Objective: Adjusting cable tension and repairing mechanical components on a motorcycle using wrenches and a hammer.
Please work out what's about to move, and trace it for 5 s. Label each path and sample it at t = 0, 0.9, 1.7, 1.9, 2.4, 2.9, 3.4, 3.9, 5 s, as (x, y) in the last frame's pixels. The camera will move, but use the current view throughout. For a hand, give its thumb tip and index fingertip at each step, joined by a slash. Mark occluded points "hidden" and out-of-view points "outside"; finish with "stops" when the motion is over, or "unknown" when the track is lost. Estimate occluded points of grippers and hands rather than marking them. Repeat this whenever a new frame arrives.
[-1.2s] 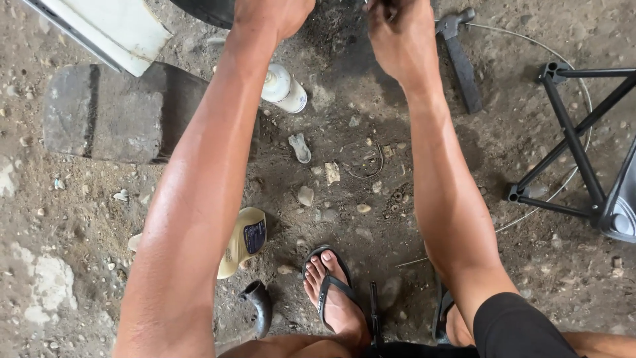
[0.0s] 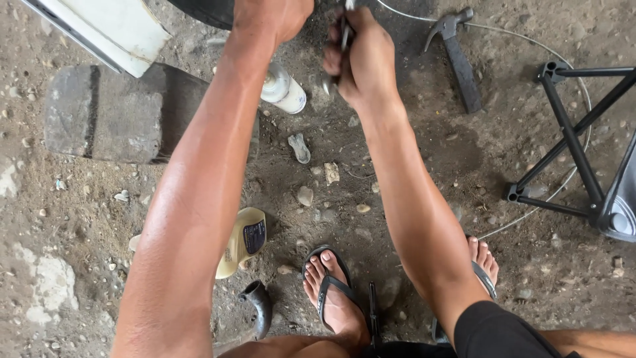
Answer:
silver open-end wrench: (342, 44) (371, 87) stops
small metal cable clamp bolt: hidden hidden hidden hidden hidden (386, 21) (412, 54) (428, 83) (391, 118)
left hand: (293, 22)/(284, 43) (278, 17)/(269, 38) (277, 30)/(267, 50) (274, 34)/(265, 53) unknown
right hand: (352, 12)/(339, 23) (363, 1)/(374, 7) (360, 0)/(377, 12) outside/(374, 16) outside/(373, 8) (380, 29)/(393, 23) (412, 74)/(423, 54) (423, 107)/(445, 83) (390, 133)/(407, 116)

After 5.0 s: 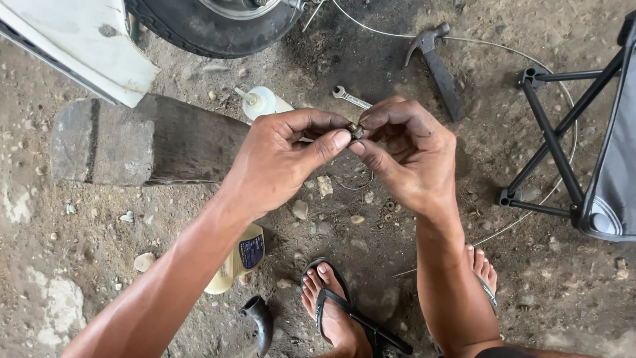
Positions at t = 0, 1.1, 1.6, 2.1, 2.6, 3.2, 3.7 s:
small metal cable clamp bolt: (355, 132) (369, 137) (380, 148) (384, 160) (393, 169) (404, 171) (397, 159)
left hand: (347, 143)/(349, 131) (363, 151)/(368, 126) (371, 158)/(381, 137) (371, 156)/(362, 161) (365, 151)/(382, 149) (380, 171)/(389, 162) (386, 159)/(391, 154)
right hand: (354, 146)/(369, 130) (368, 152)/(386, 134) (378, 163)/(399, 144) (381, 169)/(396, 148) (393, 179)/(413, 160) (399, 184)/(421, 160) (399, 171)/(422, 154)

